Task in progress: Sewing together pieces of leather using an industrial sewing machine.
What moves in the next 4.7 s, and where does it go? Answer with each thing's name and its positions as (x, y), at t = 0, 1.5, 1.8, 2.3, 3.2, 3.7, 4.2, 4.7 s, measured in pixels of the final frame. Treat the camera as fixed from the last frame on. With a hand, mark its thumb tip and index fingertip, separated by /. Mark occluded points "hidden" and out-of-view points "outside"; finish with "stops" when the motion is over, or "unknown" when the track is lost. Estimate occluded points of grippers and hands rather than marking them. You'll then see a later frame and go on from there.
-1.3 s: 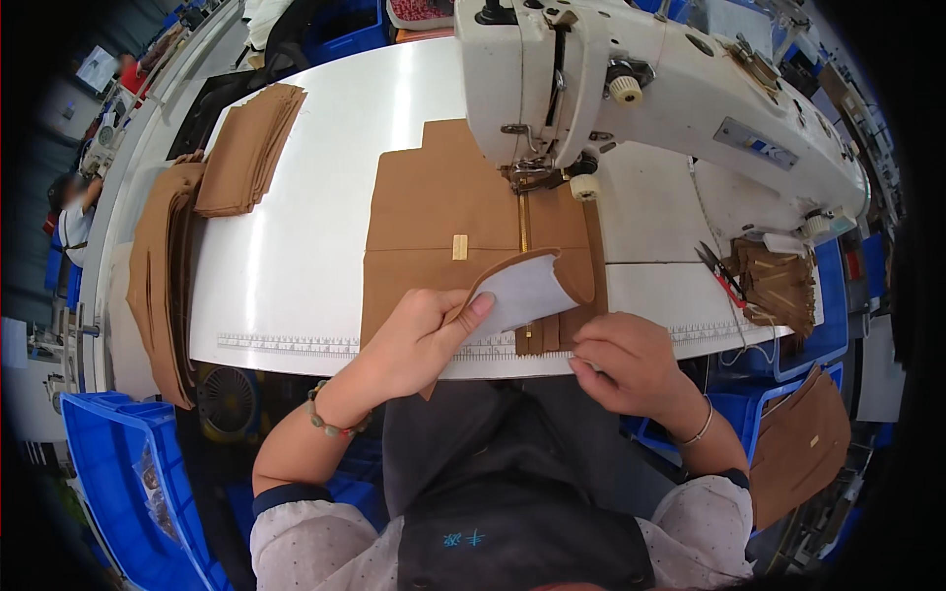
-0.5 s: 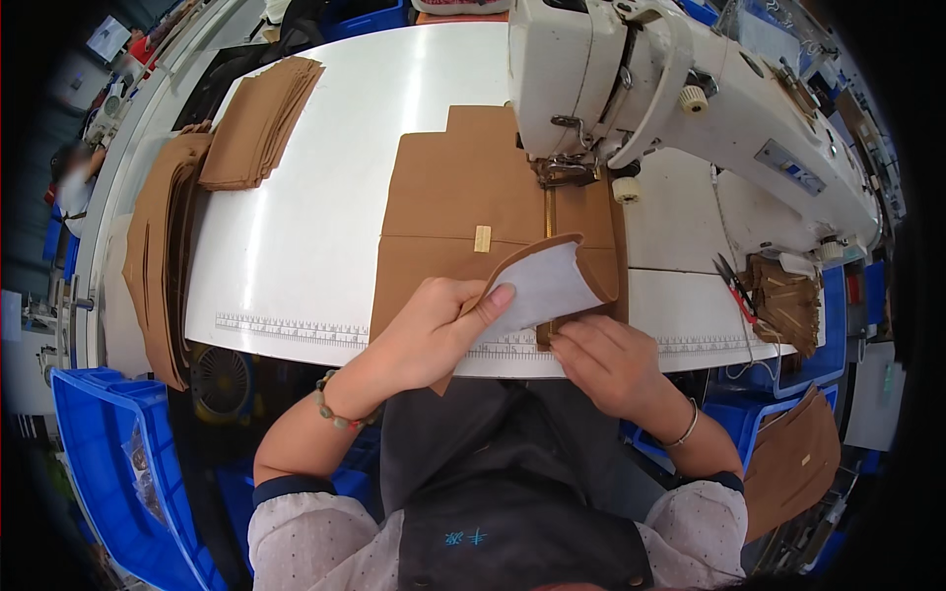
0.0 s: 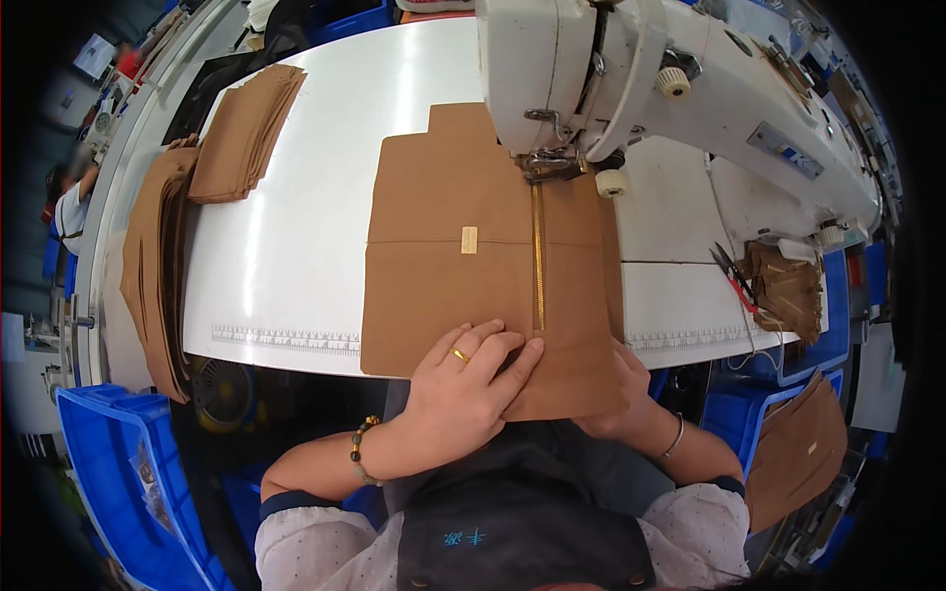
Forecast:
left hand: (503, 389)/(540, 342) (518, 403)/(537, 343) (542, 420)/(536, 348) (508, 377)/(528, 336) (520, 363)/(527, 276) (523, 362)/(530, 277) (525, 361)/(529, 278) (527, 367)/(516, 269)
right hand: (561, 390)/(550, 362) (563, 396)/(552, 367) (628, 357)/(632, 347) (545, 373)/(542, 341) (631, 244)/(636, 207) (544, 267)/(551, 259) (652, 446)/(669, 432) (543, 297)/(543, 256)

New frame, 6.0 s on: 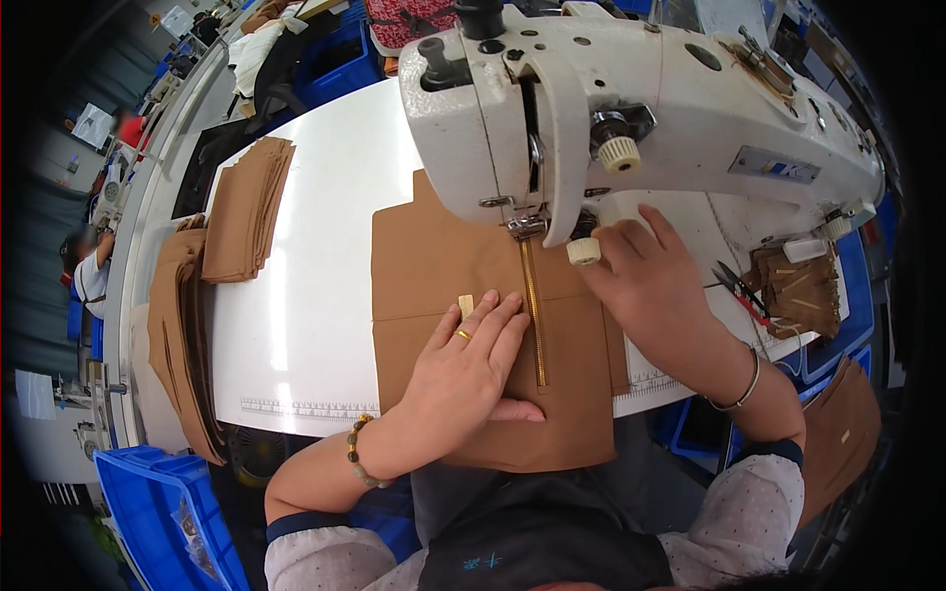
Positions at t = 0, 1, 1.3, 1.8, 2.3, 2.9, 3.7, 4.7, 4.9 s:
brown leather panel with brass zipper: (494, 312) (493, 309) (492, 293) (491, 270) (490, 259) (490, 257) (474, 236) (468, 209) (466, 209)
left hand: (535, 417)/(517, 313) (538, 414)/(522, 311) (535, 393)/(521, 287) (534, 362)/(518, 256) (535, 351)/(515, 255) (532, 355)/(522, 289) (532, 332)/(520, 274) (533, 320)/(520, 263) (535, 325)/(523, 266)
right hand: (593, 297)/(596, 273) (556, 382)/(546, 315) (551, 359)/(545, 295) (544, 333)/(547, 279) (543, 334)/(543, 282) (557, 362)/(545, 301) (552, 335)/(540, 270) (561, 289)/(561, 260) (598, 238)/(575, 235)

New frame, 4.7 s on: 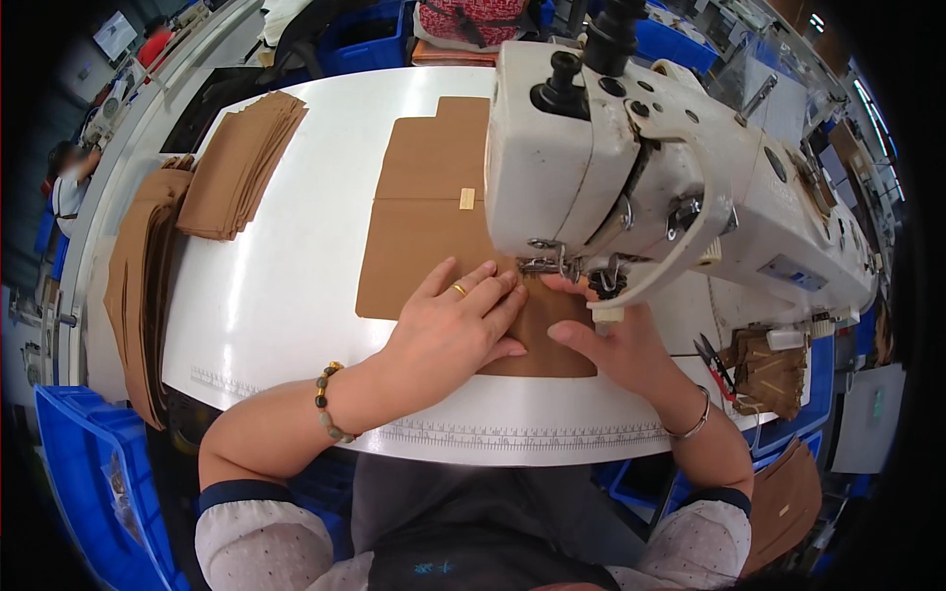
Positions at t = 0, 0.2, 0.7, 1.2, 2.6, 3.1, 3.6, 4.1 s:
brown leather panel with brass zipper: (476, 225) (474, 223) (469, 218) (467, 213) (488, 205) (488, 205) (485, 205) (467, 211)
left hand: (514, 351)/(515, 291) (516, 357)/(516, 296) (512, 351)/(515, 288) (515, 344)/(516, 281) (528, 335)/(519, 277) (529, 336)/(519, 280) (522, 335)/(518, 283) (531, 349)/(524, 289)
right hand: (553, 328)/(556, 298) (605, 290)/(580, 279) (535, 346)/(534, 284) (534, 341)/(535, 282) (883, 229)/(888, 228) (883, 286)/(875, 277) (888, 283)/(881, 272) (854, 311)/(851, 296)

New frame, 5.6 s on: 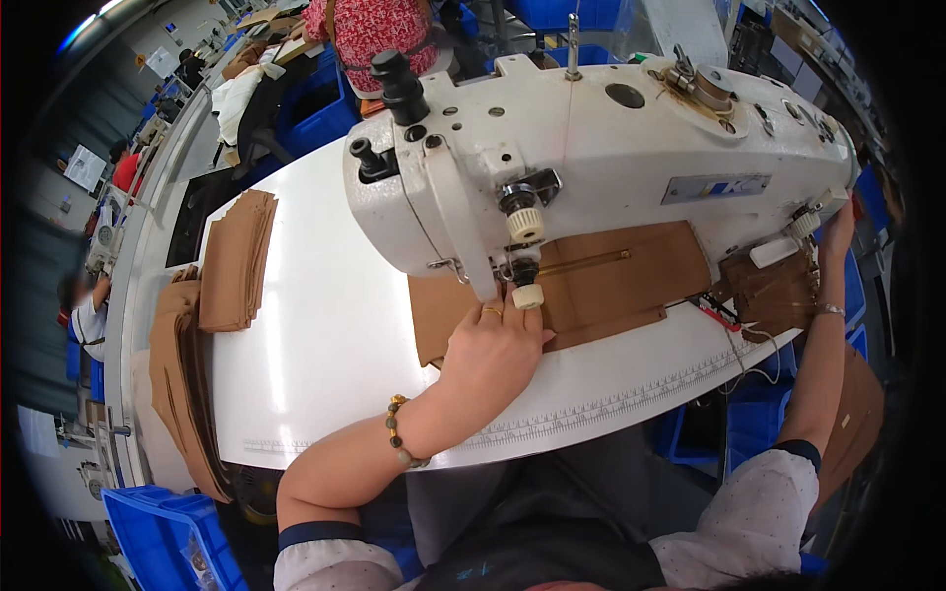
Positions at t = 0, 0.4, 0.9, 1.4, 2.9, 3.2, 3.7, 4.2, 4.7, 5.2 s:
brown leather panel with brass zipper: (569, 290) (571, 289) (569, 291) (569, 284) (538, 281) (533, 267) (519, 273) (516, 278) (516, 271) (539, 262)
left hand: (537, 335)/(524, 287) (499, 339)/(519, 289) (503, 325)/(523, 282) (515, 308)/(532, 270) (462, 386)/(454, 346) (465, 257)/(470, 226) (473, 245)/(479, 213) (472, 254)/(470, 229) (459, 228)/(463, 212) (401, 231)/(394, 204)
right hand: (849, 178)/(832, 166) (853, 159)/(847, 156) (854, 164)/(845, 163) (721, 358)/(719, 339) (548, 308)/(527, 289) (540, 306)/(520, 286) (542, 312)/(523, 289) (545, 325)/(518, 295) (561, 321)/(515, 293) (563, 291)/(548, 270)

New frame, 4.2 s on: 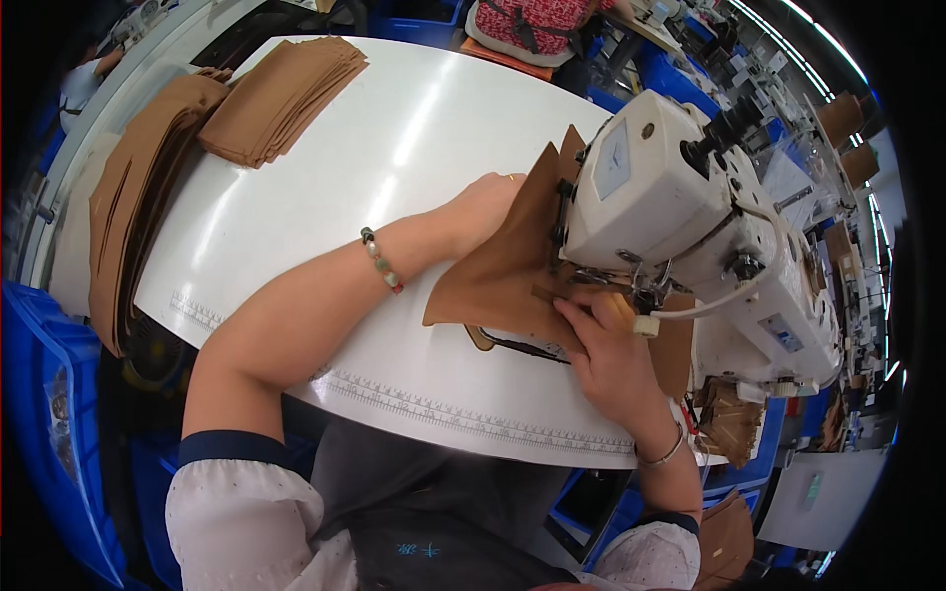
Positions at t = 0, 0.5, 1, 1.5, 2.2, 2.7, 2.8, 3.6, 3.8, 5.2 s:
brown leather panel with brass zipper: (565, 288) (569, 283) (592, 288) (590, 296) (584, 298) (577, 290) (578, 290) (580, 289) (579, 289) (596, 319)
left hand: (536, 242)/(541, 218) (543, 213)/(549, 201) (499, 178)/(510, 151) (511, 316)/(529, 302) (510, 320)/(542, 288) (516, 317)/(545, 288) (519, 319)/(547, 290) (525, 322)/(546, 293) (525, 320)/(548, 293) (487, 310)/(528, 290)
right hand: (570, 345)/(563, 305) (579, 348)/(559, 301) (598, 324)/(594, 299) (570, 350)/(567, 299) (589, 387)/(615, 324) (853, 358)/(845, 351) (837, 385)/(832, 374) (847, 376)/(841, 369) (843, 381)/(837, 370) (826, 379)/(823, 368)

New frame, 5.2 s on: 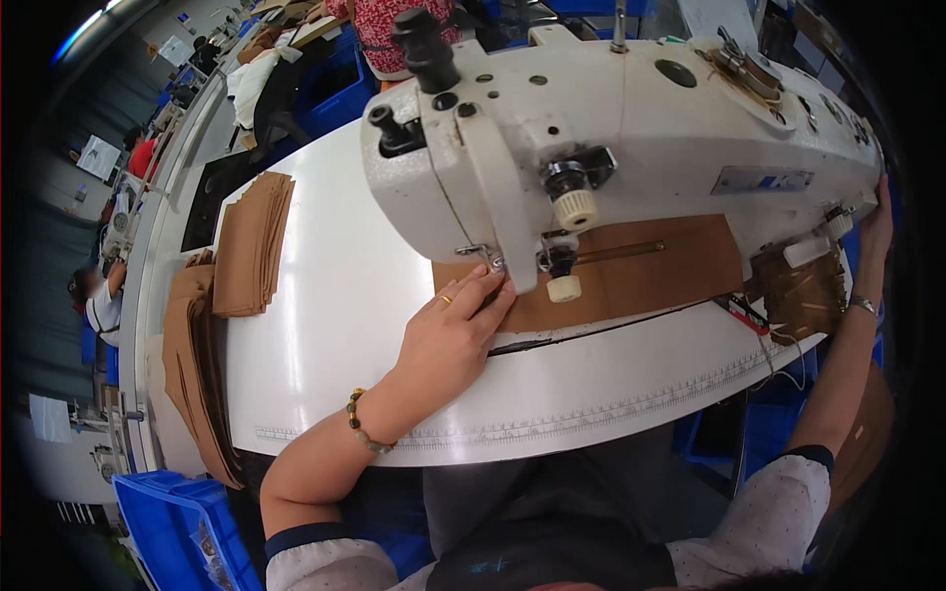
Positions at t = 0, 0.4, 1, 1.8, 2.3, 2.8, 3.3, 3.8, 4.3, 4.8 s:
brown leather panel with brass zipper: (594, 275) (587, 273) (590, 264) (594, 254) (601, 253) (594, 261) stops
left hand: (486, 324)/(510, 288) (496, 329)/(505, 295) (507, 327)/(506, 292) (503, 319)/(501, 291) (507, 317)/(504, 281) (511, 311)/(510, 278) (510, 317)/(506, 283) (508, 317)/(504, 282) (504, 311)/(507, 277) (512, 374)/(507, 355)

